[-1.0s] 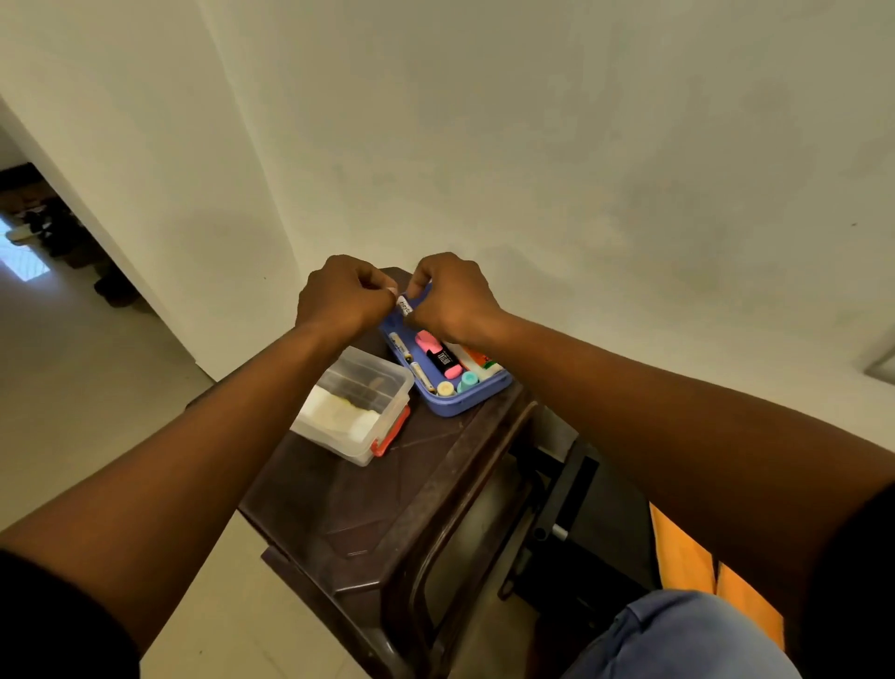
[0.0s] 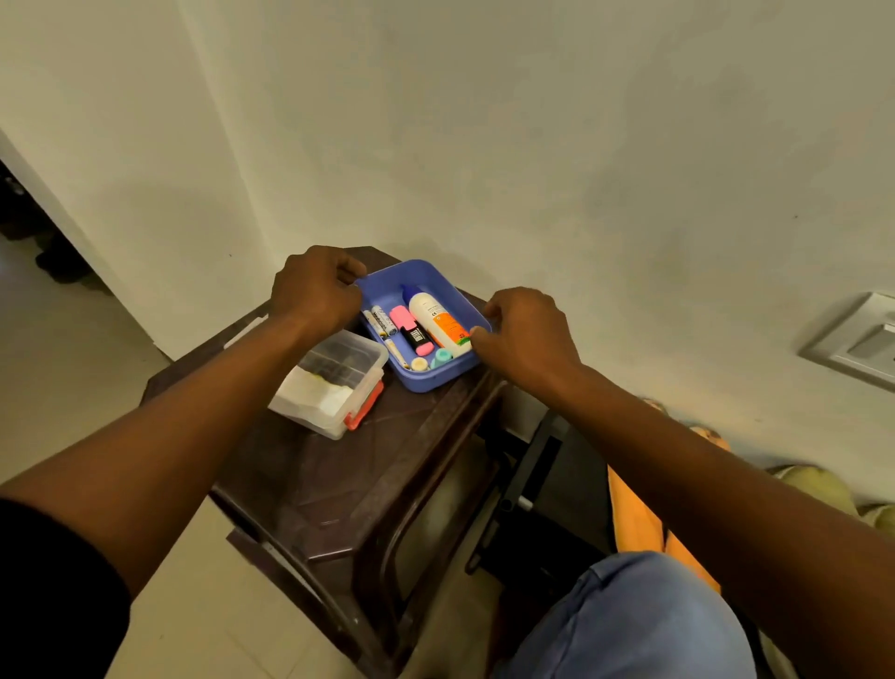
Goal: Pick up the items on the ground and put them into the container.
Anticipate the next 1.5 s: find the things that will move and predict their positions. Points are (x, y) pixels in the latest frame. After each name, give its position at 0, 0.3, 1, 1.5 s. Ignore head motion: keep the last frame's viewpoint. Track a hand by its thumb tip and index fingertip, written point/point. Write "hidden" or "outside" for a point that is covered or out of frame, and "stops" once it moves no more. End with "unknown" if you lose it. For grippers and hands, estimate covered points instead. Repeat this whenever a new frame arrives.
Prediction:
blue plastic container: (421, 325) (419, 323) (395, 295) (385, 294)
left hand: (353, 288)/(355, 272) (359, 288)/(353, 268) (334, 277)/(318, 263) (260, 330)/(254, 307)
right hand: (470, 330)/(485, 323) (473, 325)/(488, 318) (457, 291)/(467, 271) (373, 342)/(385, 327)

